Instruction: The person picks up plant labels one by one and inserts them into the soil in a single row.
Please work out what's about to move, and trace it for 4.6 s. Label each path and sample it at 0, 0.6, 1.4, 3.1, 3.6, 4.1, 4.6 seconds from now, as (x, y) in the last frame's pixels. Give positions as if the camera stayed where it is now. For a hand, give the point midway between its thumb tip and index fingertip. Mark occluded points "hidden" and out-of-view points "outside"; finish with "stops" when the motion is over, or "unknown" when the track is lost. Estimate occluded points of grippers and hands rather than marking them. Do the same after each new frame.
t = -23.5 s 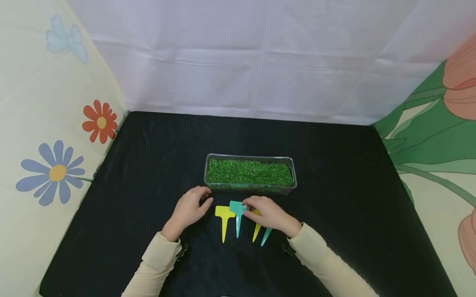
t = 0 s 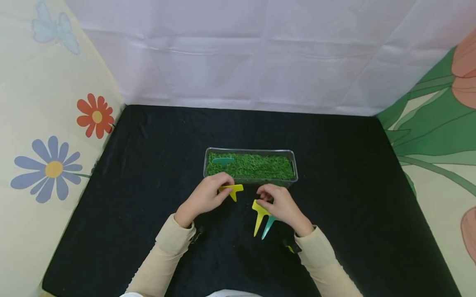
yellow T-shaped plant label: (234, 190) (236, 172) (242, 157) (243, 159) stops
left hand: (243, 189) (245, 173) (251, 157) (252, 159) stops
right hand: (266, 199) (279, 201) (286, 201) unknown

